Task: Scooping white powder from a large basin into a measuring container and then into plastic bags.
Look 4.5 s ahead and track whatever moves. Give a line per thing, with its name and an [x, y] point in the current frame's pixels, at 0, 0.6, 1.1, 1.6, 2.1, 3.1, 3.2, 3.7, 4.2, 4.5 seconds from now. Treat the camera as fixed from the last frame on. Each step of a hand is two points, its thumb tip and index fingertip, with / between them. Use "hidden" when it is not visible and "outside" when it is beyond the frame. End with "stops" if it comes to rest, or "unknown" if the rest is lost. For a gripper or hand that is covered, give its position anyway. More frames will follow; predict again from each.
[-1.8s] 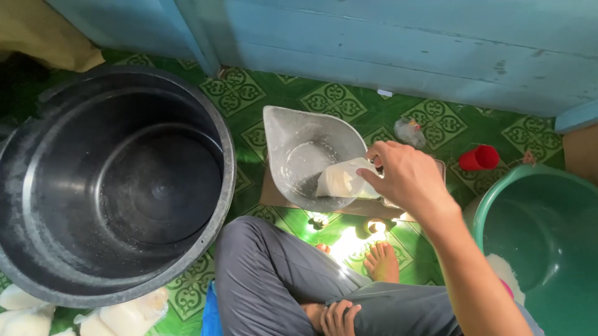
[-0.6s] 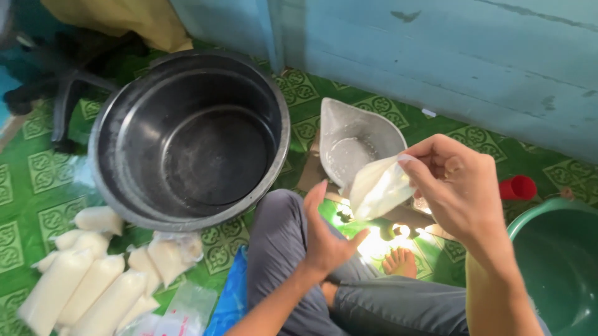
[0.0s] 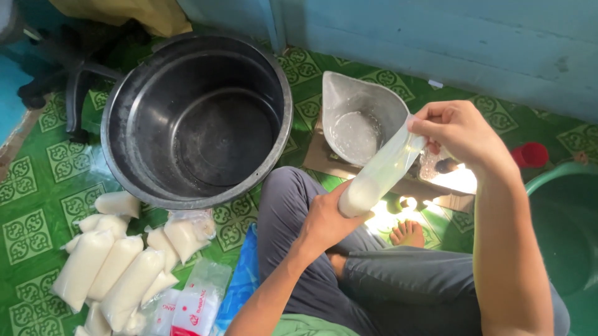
clear plastic bag partly filled with white powder: [381, 174] [385, 179] [385, 164] [388, 135] [389, 137] [399, 142] [399, 142] [398, 143] [388, 141] [393, 133]
left hand: [366, 217]/[359, 181] [371, 214]/[363, 165] [374, 195]/[357, 137] [370, 134]/[372, 118] [371, 128]/[376, 115] [385, 136]/[387, 123] [387, 137]/[387, 122] [389, 140]/[387, 122] [378, 172]/[378, 157] [395, 256]/[392, 237]
right hand: [414, 128]/[411, 134] [403, 149]/[403, 153] [402, 131]/[400, 131] [407, 112]/[403, 110] [409, 119]/[407, 116] [412, 138]/[417, 125] [405, 137]/[414, 125] [419, 127]/[419, 128] [411, 137]/[417, 135] [426, 131]/[437, 116]

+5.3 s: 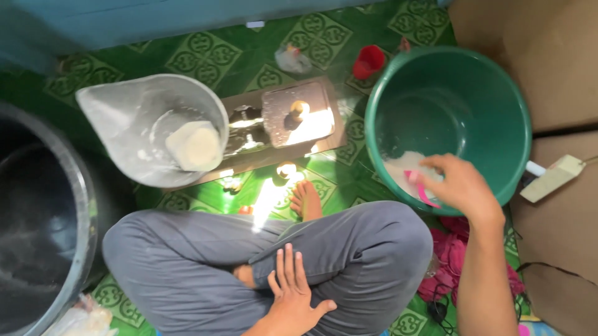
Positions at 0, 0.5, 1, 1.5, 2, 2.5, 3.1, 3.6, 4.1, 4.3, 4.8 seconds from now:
pink plastic spoon: [420, 187] [430, 189] [453, 172] [448, 178] [456, 163] [456, 121] [361, 92] [267, 122] [238, 125] [225, 131] [200, 161]
left hand: [336, 302]/[296, 256] [336, 305]/[295, 255] [341, 299]/[299, 251] [306, 264]/[299, 252] [333, 285]/[298, 253] [319, 270]/[301, 250] [296, 262]/[295, 245] [283, 267]/[279, 249] [283, 267]/[278, 248] [281, 268]/[277, 250] [302, 282]/[276, 252]
right hand: [415, 177]/[426, 166] [437, 205]/[437, 197] [491, 175]/[485, 173] [497, 180]/[488, 180] [520, 183]/[505, 180] [545, 140]/[526, 138] [460, 100]/[437, 94] [328, 119]/[309, 115] [274, 123]/[260, 119] [249, 134]/[239, 127] [196, 185]/[187, 174]

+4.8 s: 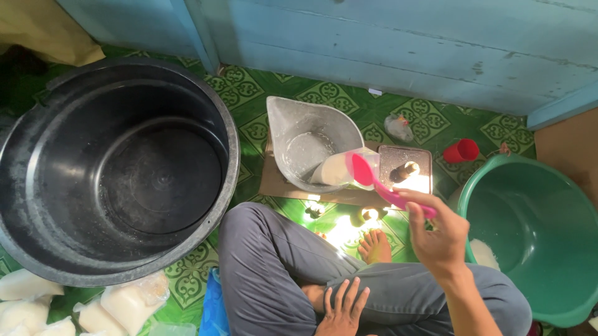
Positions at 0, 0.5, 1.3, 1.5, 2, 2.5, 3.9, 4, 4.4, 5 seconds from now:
pink plastic spoon: [379, 187] [451, 175] [555, 242] [538, 254] [520, 260] [510, 264] [584, 218] [575, 209] [516, 181] [434, 173]
left hand: [378, 328]/[366, 288] [381, 335]/[365, 289] outside/[376, 287] outside/[378, 287] [399, 332]/[377, 291] [392, 334]/[372, 293] [399, 334]/[378, 287] [397, 333]/[377, 287] [392, 331]/[374, 285] [365, 305]/[372, 286]
right hand: [406, 203]/[405, 193] [543, 197]/[528, 187] outside [596, 288]/[580, 279] [562, 284]/[549, 279] [558, 285]/[544, 281] outside outside outside [524, 182]/[504, 176]

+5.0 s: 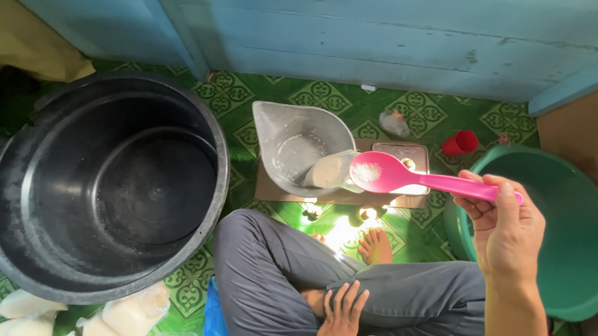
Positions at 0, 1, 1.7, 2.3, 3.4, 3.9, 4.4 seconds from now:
pink plastic spoon: [417, 178] [367, 183] [426, 163] [313, 204] [312, 208] [300, 220] [304, 226]
left hand: [360, 309]/[365, 290] [379, 329]/[364, 288] [359, 305]/[363, 286] [299, 298]/[296, 283] [160, 287]/[127, 306] [167, 281]/[148, 290] [179, 283]/[160, 285]
right hand: [508, 186]/[488, 180] [406, 202]/[403, 192] [523, 184]/[509, 172] [375, 205]/[367, 196] [361, 202]/[355, 194] [349, 215]/[342, 208] [357, 223]/[350, 214]

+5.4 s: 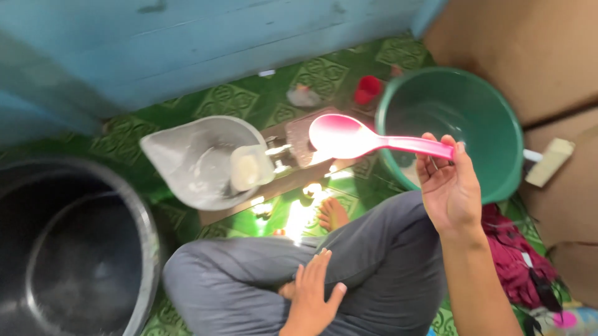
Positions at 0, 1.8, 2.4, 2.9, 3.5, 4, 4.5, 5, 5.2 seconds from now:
pink plastic spoon: [379, 141] [499, 192] [502, 188] [470, 164] [435, 165] [435, 174] [450, 162] [468, 153] [472, 146]
right hand: [460, 147]/[446, 141] [555, 223]/[542, 210] [556, 221]/[543, 209] [514, 176]/[499, 172] [471, 163]/[462, 165] [475, 166]/[465, 171] [502, 169]/[487, 165] [523, 169]/[512, 164] [532, 164]/[522, 158]

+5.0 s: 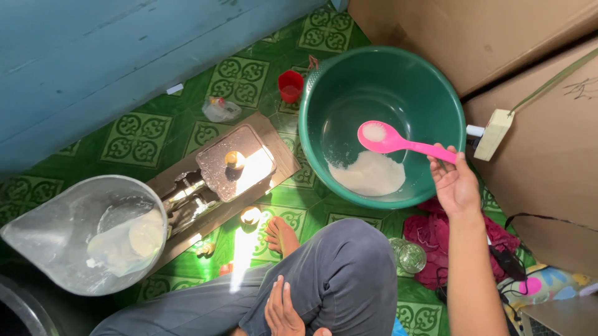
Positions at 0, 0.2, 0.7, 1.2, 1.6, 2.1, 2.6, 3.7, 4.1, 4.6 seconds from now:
pink plastic spoon: [406, 145] [405, 141] [350, 150] [219, 217] [170, 255] [134, 272] [108, 291] [106, 304] [138, 273] [295, 166]
left hand: [327, 318]/[287, 285] [334, 325]/[285, 286] [327, 330]/[288, 289] outside/[266, 307] outside/[259, 311] outside/[258, 308] outside/[257, 307] outside/[255, 307] outside/[257, 306] [303, 328]/[269, 293]
right hand: [461, 154]/[450, 150] [467, 152]/[456, 146] [430, 144]/[415, 139] [283, 201]/[271, 193] [224, 232]/[212, 229] [178, 255]/[172, 249] [145, 283]/[144, 274] [145, 306]/[133, 301] [191, 266]/[185, 255] [378, 161]/[363, 154]

